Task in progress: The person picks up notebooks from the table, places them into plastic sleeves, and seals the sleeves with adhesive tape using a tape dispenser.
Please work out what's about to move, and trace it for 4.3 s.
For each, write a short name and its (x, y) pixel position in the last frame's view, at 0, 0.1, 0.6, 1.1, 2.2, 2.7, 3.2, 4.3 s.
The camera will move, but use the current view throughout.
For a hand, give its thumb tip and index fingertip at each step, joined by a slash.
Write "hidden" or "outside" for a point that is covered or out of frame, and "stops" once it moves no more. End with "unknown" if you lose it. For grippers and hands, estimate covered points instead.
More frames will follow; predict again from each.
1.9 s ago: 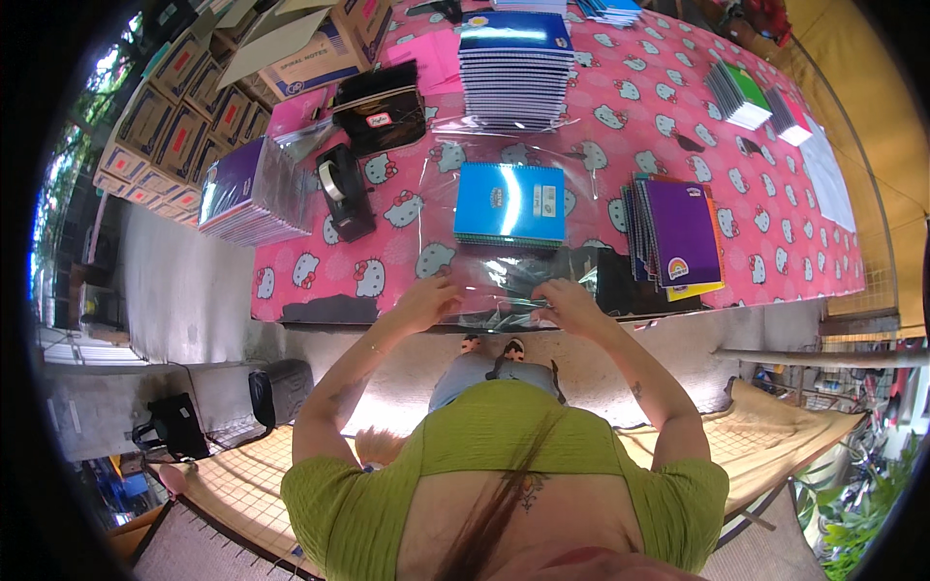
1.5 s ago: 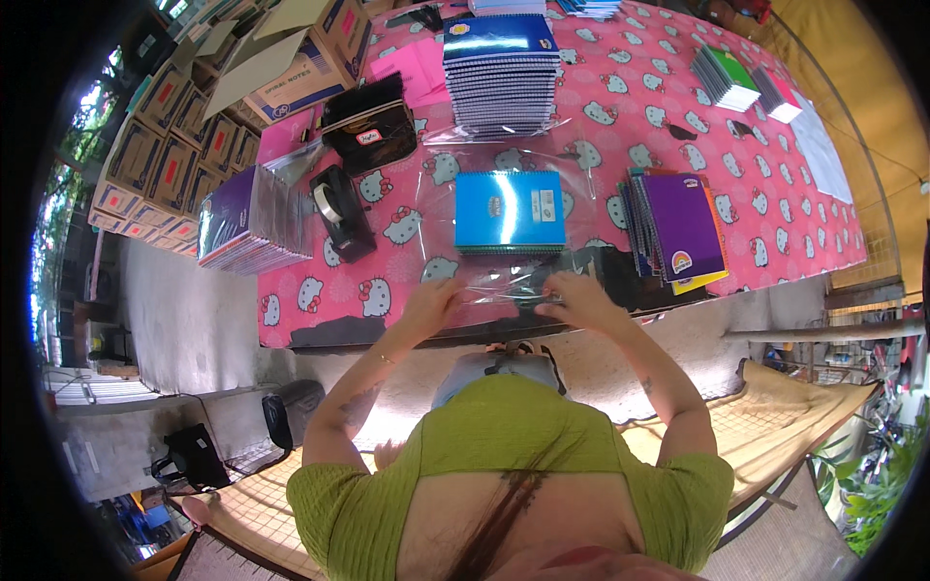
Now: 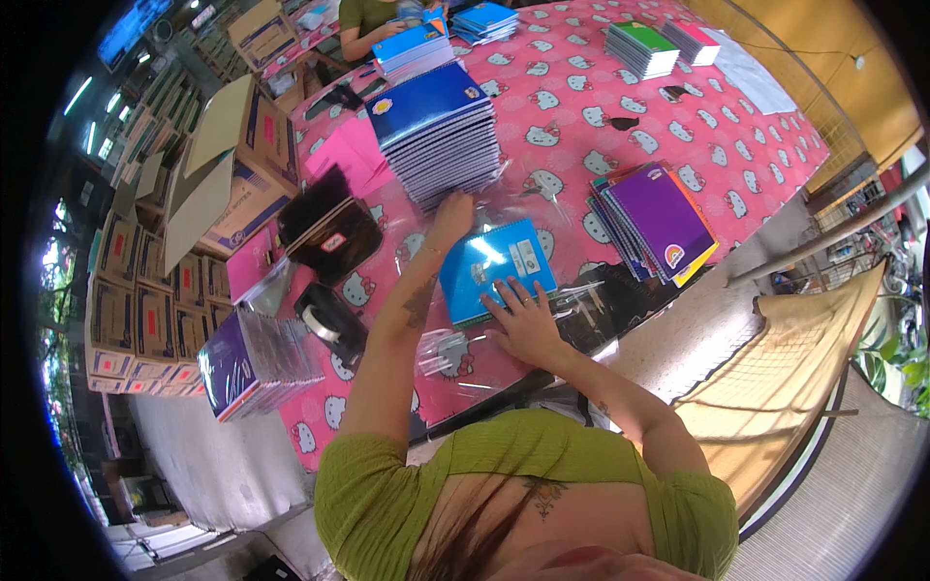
left hand: (473, 202)/(470, 200) (476, 205)/(473, 203) (476, 202)/(468, 194) (477, 190)/(470, 178) (484, 237)/(483, 228) (498, 268)/(497, 260) (508, 283)/(505, 267) (394, 334)/(386, 328)
right hand: (490, 335)/(485, 297) (492, 335)/(487, 296) (494, 334)/(486, 295) (499, 332)/(489, 294) (496, 328)/(486, 289) (494, 324)/(486, 291) (491, 275)/(488, 263) (529, 306)/(517, 268)

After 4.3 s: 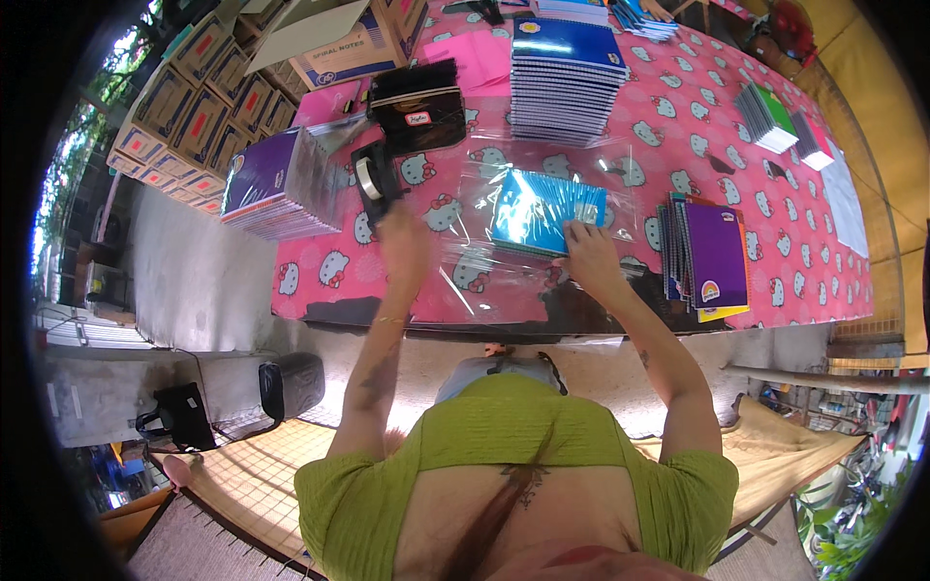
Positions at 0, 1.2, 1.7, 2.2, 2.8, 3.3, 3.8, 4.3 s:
notebook bundle with blue and purple covers: (548, 214) (548, 214) (544, 217) (528, 186) (525, 202) (529, 200) (529, 200) (511, 211)
clear plastic sleeve: (548, 214) (549, 211) (541, 217) (526, 183) (523, 191) (527, 192) (527, 192) (507, 202)
left hand: (425, 226)/(419, 218) (549, 225)/(522, 233) (543, 256)/(528, 247) (477, 212)/(470, 185) (497, 224)/(481, 165) (439, 140)/(440, 131) (378, 219)/(380, 217) (444, 187)/(448, 173)
right hand: (559, 265)/(566, 224) (549, 266)/(559, 234) (548, 222)/(551, 206) (585, 150)/(564, 141) (556, 212)/(558, 140) (568, 121)/(564, 100) (539, 134)/(534, 102) (486, 205)/(477, 168)

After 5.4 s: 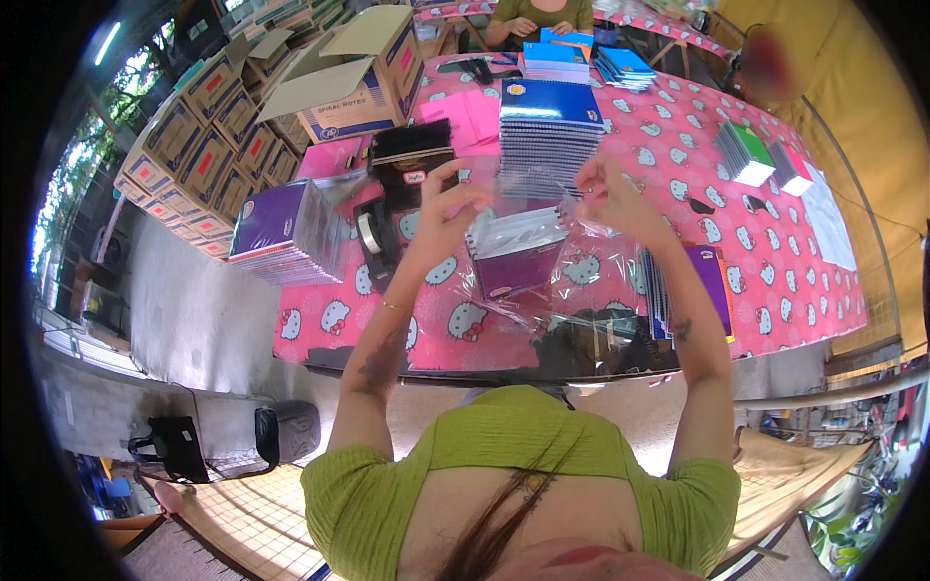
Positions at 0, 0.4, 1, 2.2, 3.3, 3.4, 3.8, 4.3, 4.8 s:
notebook bundle with blue and purple covers: (517, 253) (512, 267) (507, 255) (514, 262) (514, 254) (514, 254) (512, 254) (515, 254) (517, 204)
clear plastic sleeve: (517, 241) (514, 257) (500, 236) (508, 251) (512, 248) (511, 248) (510, 249) (513, 251) (520, 210)
left hand: (481, 210)/(488, 198) (514, 218)/(524, 209) (480, 205)/(475, 180) (498, 229)/(490, 203) (380, 290)/(385, 291) (380, 294)/(387, 296) (489, 214)/(483, 205) (512, 196)/(501, 186) (513, 217)/(478, 182)
right hand: (571, 212)/(572, 177) (539, 280)/(517, 245) (510, 194)/(505, 181) (525, 231)/(528, 208) (529, 218)/(527, 211) (529, 217)/(526, 210) (525, 220)/(523, 209) (532, 219)/(531, 198) (525, 310)/(529, 280)

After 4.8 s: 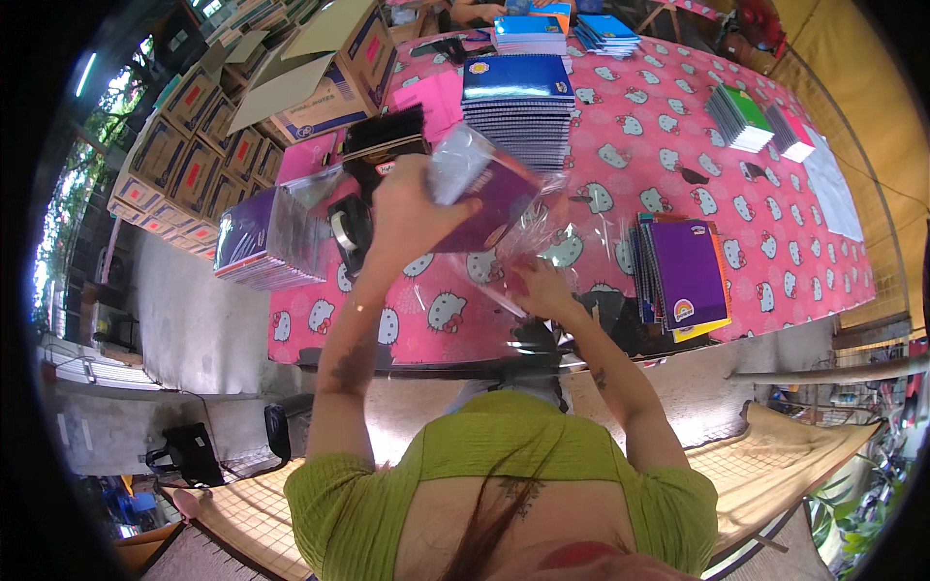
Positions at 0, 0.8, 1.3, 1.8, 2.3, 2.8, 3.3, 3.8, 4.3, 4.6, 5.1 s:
notebook bundle with blue and purple covers: (480, 192) (498, 258) (466, 269) (460, 282) (480, 264) (495, 275) (492, 255) (500, 255) (504, 267) (498, 254) (496, 253)
clear plastic sleeve: (487, 196) (494, 248) (455, 264) (447, 275) (478, 249) (495, 266) (487, 238) (496, 250) (499, 256) (493, 247) (491, 247)
clear plastic sleeve: (523, 269) (495, 297) stops
left hand: (472, 208)/(432, 175) (466, 254)/(452, 223) (355, 262)/(359, 265) (389, 264)/(390, 250) (441, 227)/(446, 218) (507, 228)/(513, 203) (455, 195)/(451, 174) (476, 261)/(476, 228) (485, 249)/(478, 215) (484, 231)/(481, 225) (361, 263)/(356, 265)
right hand: (507, 296)/(510, 265) (526, 238)/(523, 210) (448, 261)/(445, 225) (444, 267)/(441, 239) (501, 278)/(506, 238) (521, 283)/(498, 251) (483, 203)/(486, 190) (517, 261)/(500, 219) (510, 242)/(502, 223) (506, 231)/(491, 204) (501, 221)/(492, 204)

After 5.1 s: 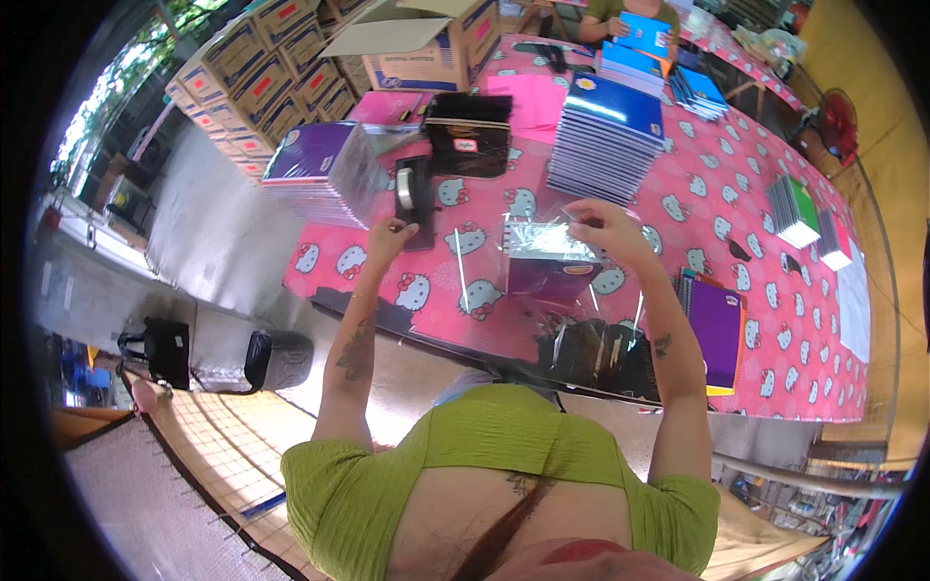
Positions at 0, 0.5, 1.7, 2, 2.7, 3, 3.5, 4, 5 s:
notebook bundle with blue and purple covers: (554, 259) (553, 260) (526, 236) (304, 123) (308, 133) stops
clear plastic sleeve: (554, 251) (551, 253) (525, 235) (304, 123) (308, 133) stops
clear plastic sleeve: (549, 301) (549, 301) (549, 301) (545, 273) (551, 263) (575, 275) (598, 258) stops
left hand: (416, 222)/(409, 222) (384, 235)/(379, 239) (490, 267)/(472, 225) (281, 134)/(265, 152) (518, 290)/(519, 258) (532, 338)/(529, 295) (520, 288)/(511, 254) (690, 324)/(679, 328) (653, 328)/(690, 337)
right hand: (572, 231)/(567, 213) (576, 231)/(571, 211) (559, 271)/(576, 230) (526, 315)/(542, 264) (542, 310)/(557, 272) (559, 355)/(587, 300) (642, 311)/(671, 285) (728, 326)/(726, 333) (730, 308)/(706, 298)

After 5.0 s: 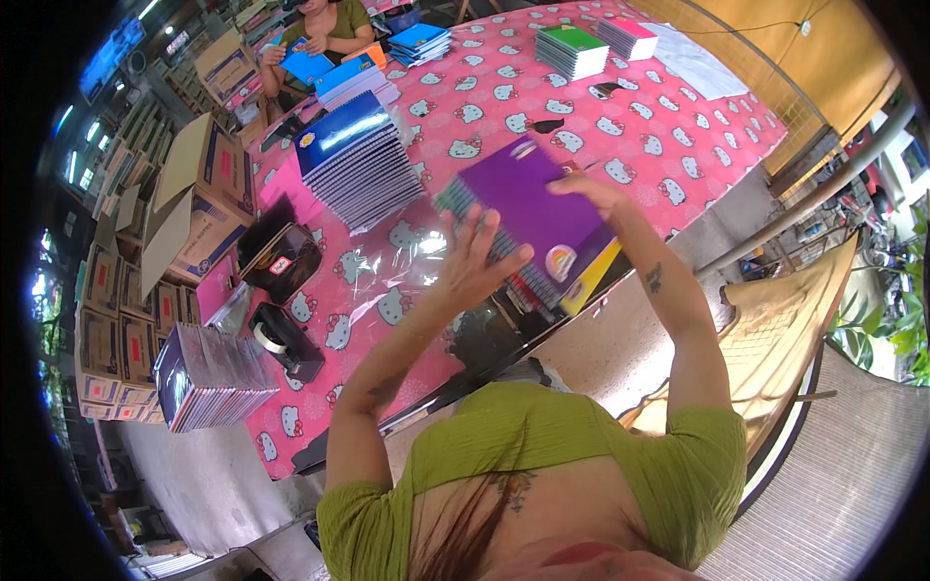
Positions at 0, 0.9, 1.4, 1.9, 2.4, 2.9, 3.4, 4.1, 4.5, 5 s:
notebook bundle with blue and purple covers: (527, 218) (419, 311) (421, 313) (429, 305) (400, 314) (398, 303) (396, 307) (384, 309) stops
clear plastic sleeve: (400, 269) (400, 269) (400, 269) (400, 269) (400, 269) (400, 269) (400, 269) (372, 316) (381, 305) (389, 303)
left hand: (507, 264)/(532, 244) (428, 337)/(376, 308) (432, 344)/(383, 303) (454, 333)/(397, 272) (389, 332)/(357, 320) (378, 310)/(375, 325) (371, 322)/(364, 329) (340, 346)/(340, 346) (360, 269)/(352, 267) (404, 296)/(389, 279)
right hand: (552, 183)/(532, 195) (440, 323)/(435, 253) (447, 330)/(436, 259) (445, 329)/(440, 270) (442, 304)/(440, 257) (434, 278)/(440, 286) (430, 285)/(445, 281) (432, 316)/(420, 300) (408, 369)/(396, 338) (426, 391)/(425, 368)

